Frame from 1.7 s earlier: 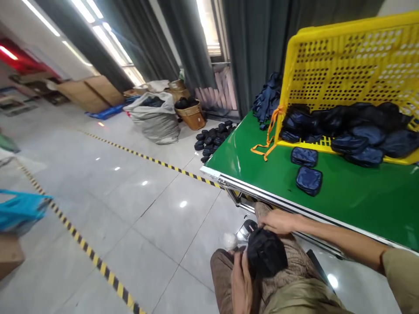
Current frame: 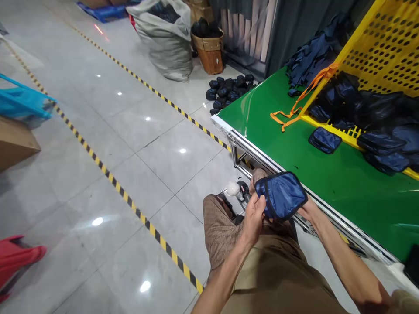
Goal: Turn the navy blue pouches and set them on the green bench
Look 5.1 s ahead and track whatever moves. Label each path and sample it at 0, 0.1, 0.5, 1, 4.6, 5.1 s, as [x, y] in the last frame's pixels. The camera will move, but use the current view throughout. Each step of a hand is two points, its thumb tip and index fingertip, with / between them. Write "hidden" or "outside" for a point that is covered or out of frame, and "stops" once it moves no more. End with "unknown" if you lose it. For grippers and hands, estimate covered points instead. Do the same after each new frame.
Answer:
navy pouch with black exterior: [281, 195] [273, 196] [262, 199] [266, 192] [233, 192] [229, 191]
left hand: [262, 194]/[265, 196] [263, 193]/[263, 199] [264, 198]/[262, 210] [277, 217]/[274, 230] unknown

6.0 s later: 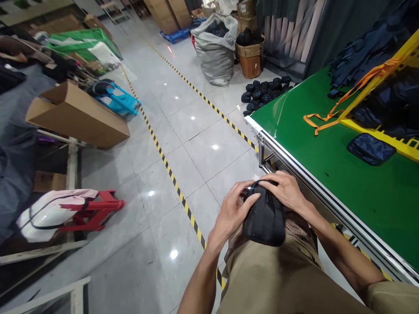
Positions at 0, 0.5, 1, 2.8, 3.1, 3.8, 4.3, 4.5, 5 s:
navy pouch with black exterior: [264, 215] [281, 223] [279, 225] [282, 183] hidden hidden hidden hidden hidden
navy pouch with black exterior: [371, 149] [371, 149] [371, 149] [371, 149] [371, 149] [295, 175] [283, 187] [290, 186] [284, 186]
left hand: [255, 193]/[254, 183] [274, 209]/[277, 212] [263, 211]/[262, 208] unknown
right hand: [260, 183]/[259, 185] [275, 205]/[278, 214] [286, 210]/[282, 209] [294, 166]/[288, 164] [339, 134]/[350, 125] [310, 186]/[303, 180] [290, 191]/[283, 190] [308, 176]/[306, 190] [287, 189]/[293, 187]

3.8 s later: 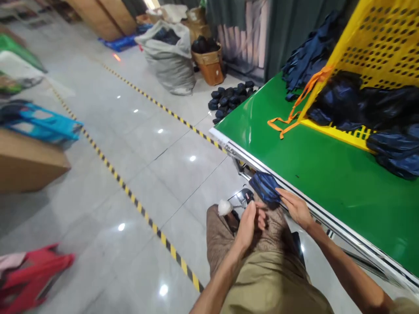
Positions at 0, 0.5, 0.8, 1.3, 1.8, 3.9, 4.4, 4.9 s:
navy pouch with black exterior: [266, 188] [253, 210] [260, 207] [246, 220] [207, 222] [229, 209] [221, 206] [227, 212]
left hand: [255, 202]/[263, 209] [261, 214]/[265, 217] [257, 224]/[262, 235] [258, 247]/[262, 254] [197, 220]/[198, 215] [222, 194]/[222, 203] [219, 206]/[224, 214] [216, 210]/[223, 215]
right hand: [281, 197]/[275, 191] [260, 213]/[255, 210] [276, 191]/[278, 204] [250, 223]/[259, 215] [193, 237]/[200, 239] [234, 184]/[239, 197] unknown

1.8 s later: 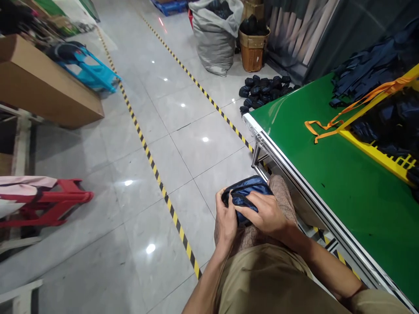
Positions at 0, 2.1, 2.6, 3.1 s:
navy pouch with black exterior: [247, 197] [256, 192] [249, 188] [258, 196]
left hand: [231, 194]/[230, 190] [250, 178]/[247, 187] [245, 188]/[247, 197] [246, 191]/[247, 198]
right hand: [237, 206]/[238, 210] [264, 172]/[265, 186] unknown

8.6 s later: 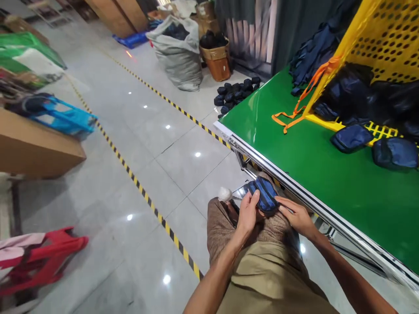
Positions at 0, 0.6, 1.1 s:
navy pouch with black exterior: [263, 194] [260, 200] [243, 208]
right hand: [279, 208]/[274, 199] [276, 181]/[278, 193] [246, 207]/[251, 218]

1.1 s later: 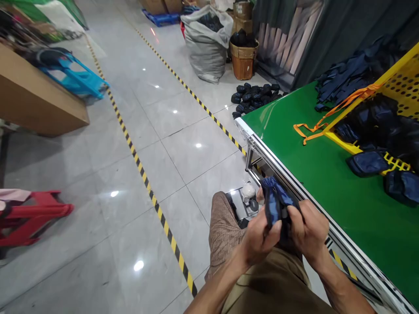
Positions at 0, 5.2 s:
navy pouch with black exterior: [278, 206] [247, 209]
left hand: [275, 219]/[276, 221] [219, 191]/[226, 187]

